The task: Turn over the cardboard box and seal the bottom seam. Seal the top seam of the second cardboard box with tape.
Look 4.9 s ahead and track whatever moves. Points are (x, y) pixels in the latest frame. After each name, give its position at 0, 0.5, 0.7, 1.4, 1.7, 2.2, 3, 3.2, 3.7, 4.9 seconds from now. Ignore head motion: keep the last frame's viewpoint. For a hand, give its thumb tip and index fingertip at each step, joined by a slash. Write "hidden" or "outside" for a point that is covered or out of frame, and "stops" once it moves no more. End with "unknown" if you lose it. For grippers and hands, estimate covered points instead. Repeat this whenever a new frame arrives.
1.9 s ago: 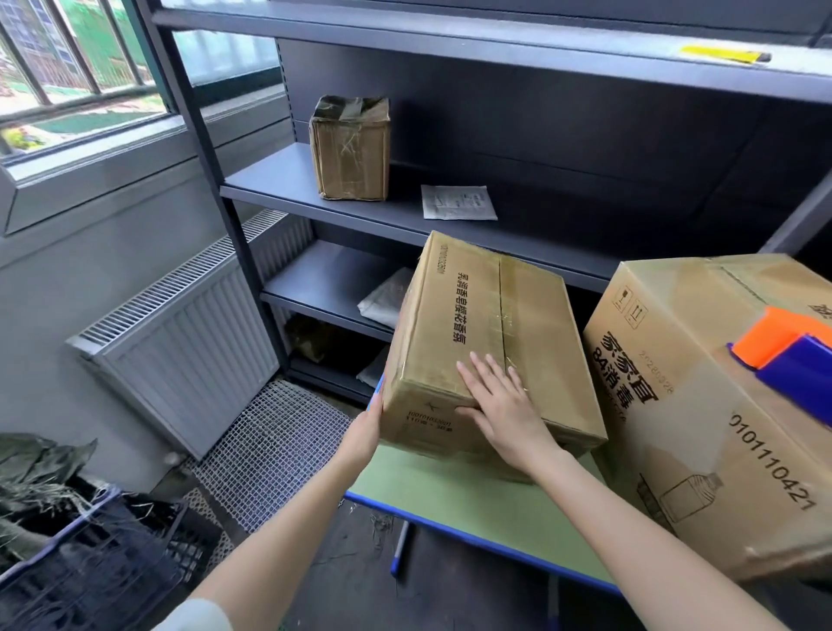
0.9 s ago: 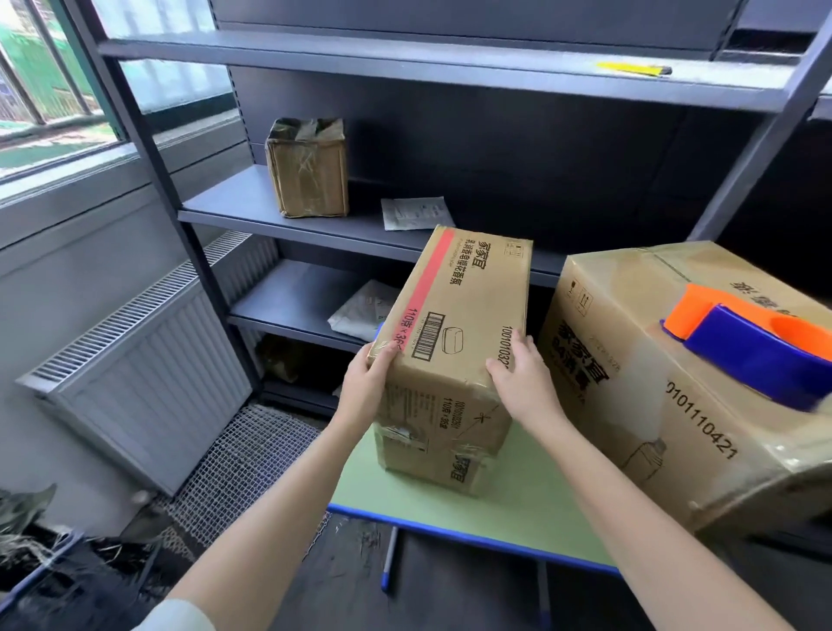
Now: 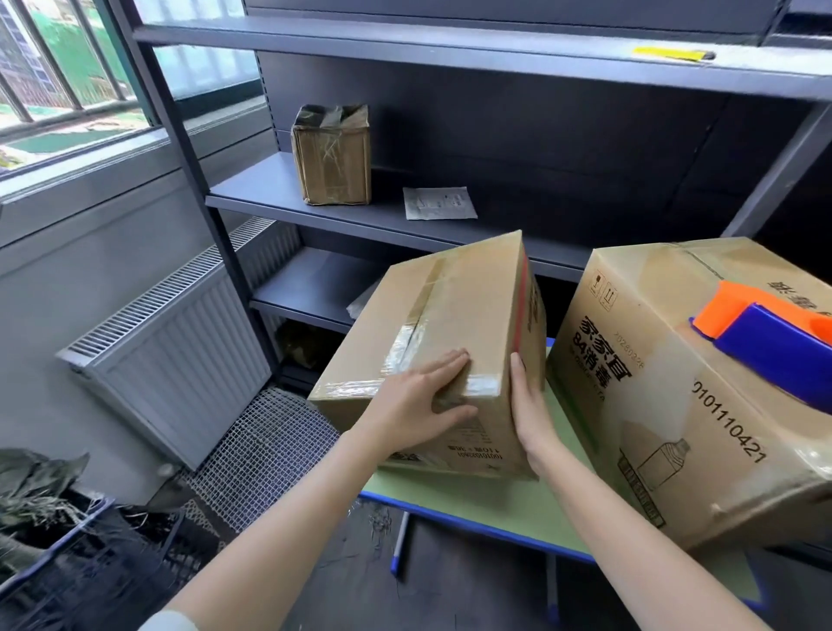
cardboard box with red stripe: (435, 351) (433, 369) (413, 366) (407, 357) (417, 343) stops
large cardboard box printed with 84 and a bottle: (695, 384) (695, 384) (695, 384) (695, 384) (695, 384) (695, 384) (695, 384) (707, 397) (706, 399) (722, 415)
orange and blue tape dispenser: (770, 338) (770, 338) (770, 338) (770, 338) (770, 338) (770, 338) (770, 338) (770, 338) (770, 338) (803, 359)
left hand: (477, 407)/(471, 346) (465, 452)/(471, 397) (452, 443)/(457, 389) (454, 415)/(437, 393) (451, 401)/(441, 394) (685, 355)/(673, 326) (695, 314)/(692, 301) (681, 289)/(680, 278) (673, 271)/(666, 256) (649, 335)/(617, 321)
right hand: (510, 351)/(519, 361) (504, 404)/(528, 384) (487, 393)/(509, 373) (470, 389)/(487, 354) (475, 396)/(478, 366) (751, 352)/(728, 321) (751, 394)/(829, 332) (714, 407)/(817, 335) (760, 406)/outside outside

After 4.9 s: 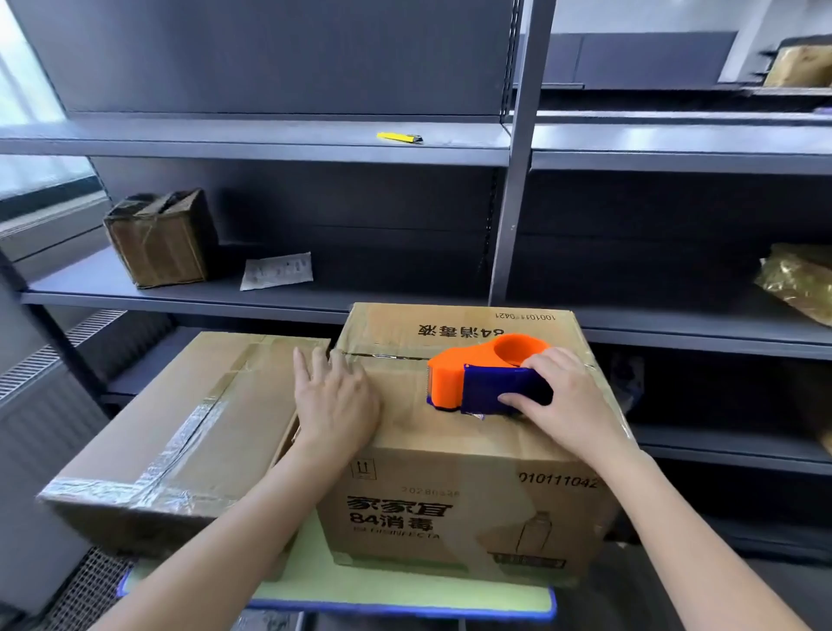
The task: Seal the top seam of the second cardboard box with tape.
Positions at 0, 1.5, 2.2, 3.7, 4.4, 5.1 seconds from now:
large cardboard box printed with 84 and a bottle: (468, 436) (467, 418) stops
orange and blue tape dispenser: (491, 376) (388, 312) (429, 333) (429, 335) (512, 340) (509, 343)
left hand: (362, 378)/(348, 368) (320, 313)/(331, 324) (317, 341)/(312, 364) (411, 383)/(385, 327) (434, 376)/(385, 325) (498, 386)/(469, 332)
right hand: (501, 397)/(517, 380) (399, 306)/(366, 262) (436, 310)/(397, 282) (433, 309)/(392, 287) (521, 307)/(474, 293) (509, 313)/(468, 294)

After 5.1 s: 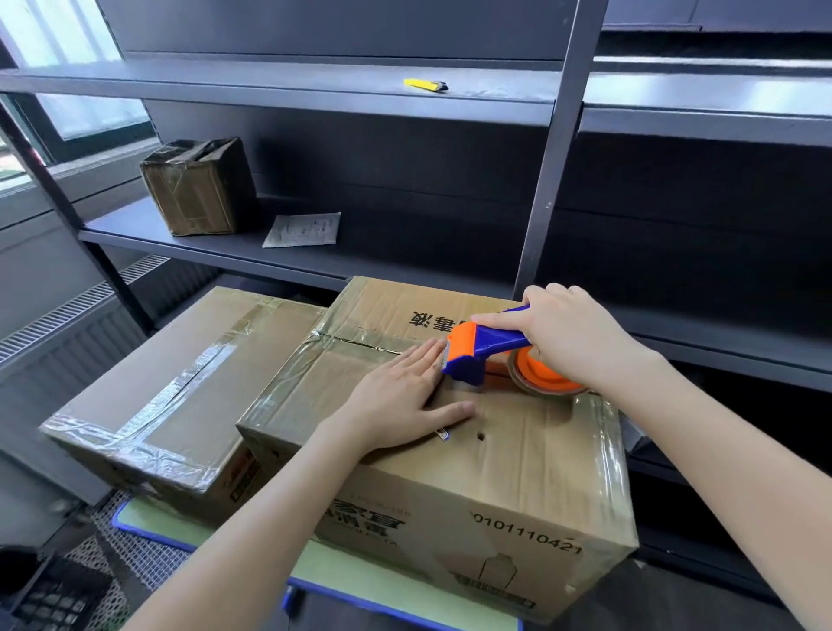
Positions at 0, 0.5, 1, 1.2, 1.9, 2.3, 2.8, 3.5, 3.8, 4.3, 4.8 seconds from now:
orange and blue tape dispenser: (504, 351) (614, 371) (604, 372) (574, 362) (632, 387) (634, 390) (690, 420) (676, 430) (653, 416) (636, 424) (639, 380)
left hand: (477, 403)/(461, 331) (472, 397)/(463, 336) (543, 428)/(502, 341) (511, 422)/(481, 338) (486, 417)/(455, 333) (573, 432)/(539, 345) (575, 445)/(553, 351) (577, 441)/(580, 367) (581, 443)/(580, 368) (577, 442)/(595, 406) (597, 437)/(574, 388)
right hand: (508, 315)/(459, 286) (632, 338)/(572, 305) (608, 332)/(550, 299) (584, 324)/(526, 289) (653, 361)/(589, 313) (642, 374)/(597, 316) (702, 403)/(646, 346) (657, 399)/(606, 353) (618, 370)/(569, 349) (622, 391)/(582, 369) (637, 381)/(688, 318)

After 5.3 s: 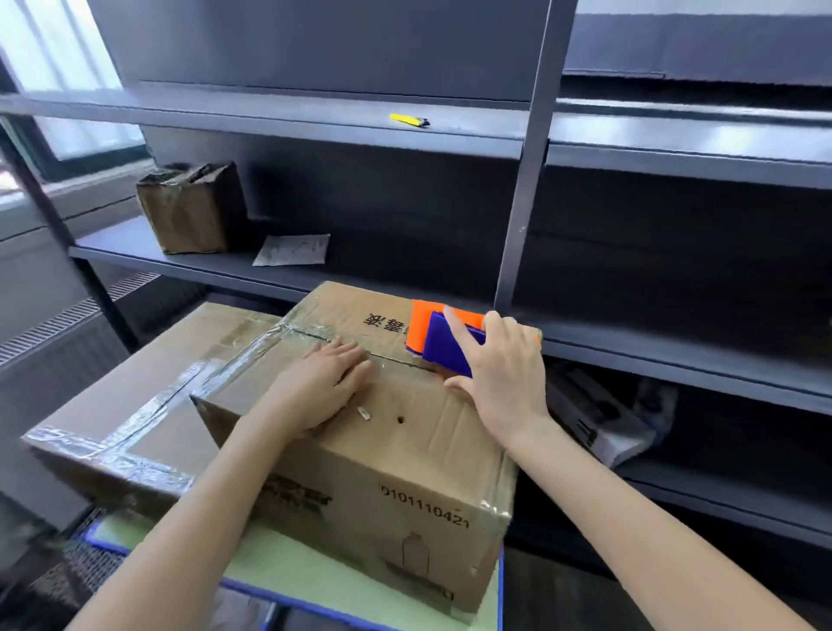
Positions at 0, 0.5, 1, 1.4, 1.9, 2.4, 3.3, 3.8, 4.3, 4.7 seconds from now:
large cardboard box printed with 84 and a bottle: (370, 429) (370, 429) (375, 427) (403, 422) (434, 427) (389, 428) (407, 421) stops
orange and blue tape dispenser: (455, 336) (450, 348) (447, 337) (447, 337) (447, 337) (447, 337) (447, 337) (429, 292) (444, 292) (450, 333)
left hand: (368, 362)/(367, 344) (310, 340)/(315, 319) (307, 339)/(314, 314) (305, 371)/(307, 346) (326, 372)/(348, 349) (372, 425)/(356, 397) (397, 378)/(388, 375) (413, 322)/(414, 304) (398, 280)/(404, 291) (388, 334)/(401, 342)
right hand: (451, 405)/(464, 325) (404, 386)/(404, 343) (277, 430)/(343, 369) (359, 455)/(399, 422) (265, 464)/(330, 387) (448, 486)/(402, 413) (420, 424)/(418, 402) (453, 305)/(438, 258) (464, 290)/(456, 278) (453, 367)/(470, 325)

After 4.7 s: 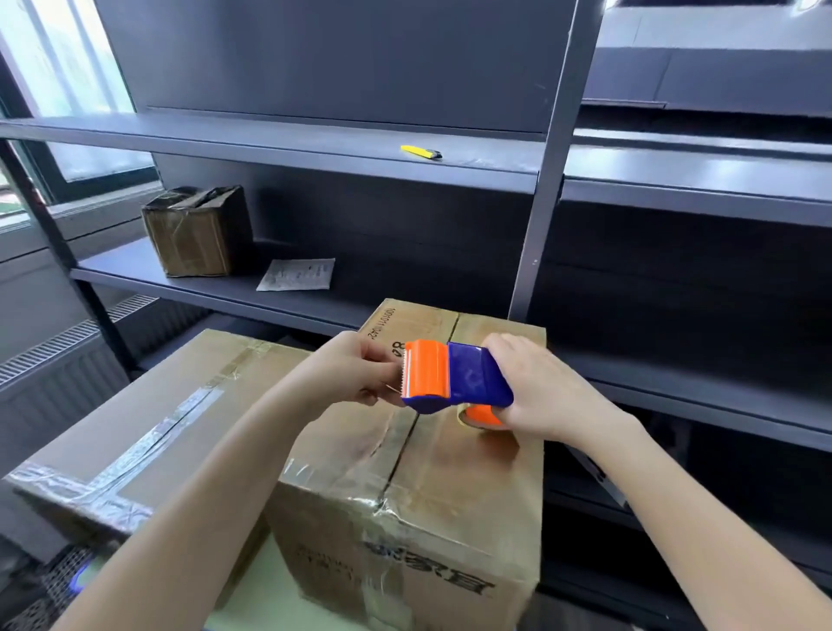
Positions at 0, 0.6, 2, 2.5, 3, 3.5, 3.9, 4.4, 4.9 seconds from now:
orange and blue tape dispenser: (462, 379) (411, 426) (412, 531) (428, 528) (436, 528) (389, 507) (530, 517) (587, 527) (554, 536)
left hand: (395, 375)/(408, 385) (349, 405)/(345, 424) (250, 443)/(230, 463) (274, 476)/(261, 512) (372, 547)/(366, 484) (335, 486)/(344, 462) (325, 476)/(326, 442) (442, 530)/(428, 464) (453, 509)/(453, 474)
right hand: (463, 412)/(481, 367) (444, 411)/(392, 347) (464, 476)/(385, 434) (467, 474)/(391, 417) (473, 471)/(398, 416) (418, 434)/(361, 398) (555, 453)/(463, 412) (609, 467)/(530, 416) (580, 473)/(505, 425)

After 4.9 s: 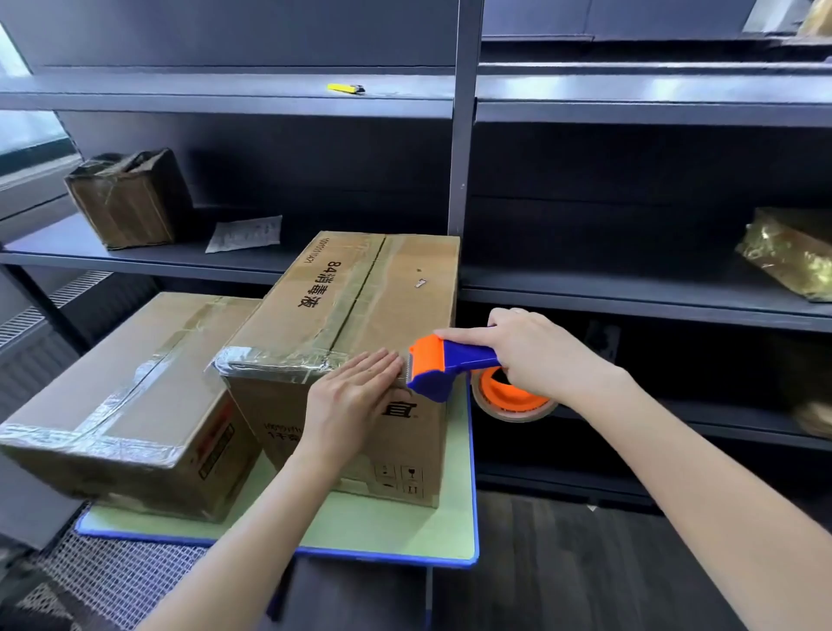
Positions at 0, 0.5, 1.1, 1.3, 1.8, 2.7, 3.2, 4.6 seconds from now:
orange and blue tape dispenser: (471, 371) (538, 371) (551, 393) (525, 403) (529, 393) (397, 299) (377, 300) (393, 303)
left hand: (401, 381)/(400, 358) (408, 385)/(399, 361) (421, 398)/(402, 363) (428, 403)/(423, 362) (461, 384)/(444, 370) (364, 378)/(370, 373) (198, 365)/(212, 351) (222, 377)/(220, 386)
right hand: (493, 332)/(430, 302) (555, 347)/(498, 309) (559, 350)/(497, 337) (522, 356)/(469, 352) (529, 362)/(486, 339) (397, 326)/(382, 269) (366, 327)/(361, 279) (232, 375)/(221, 341)

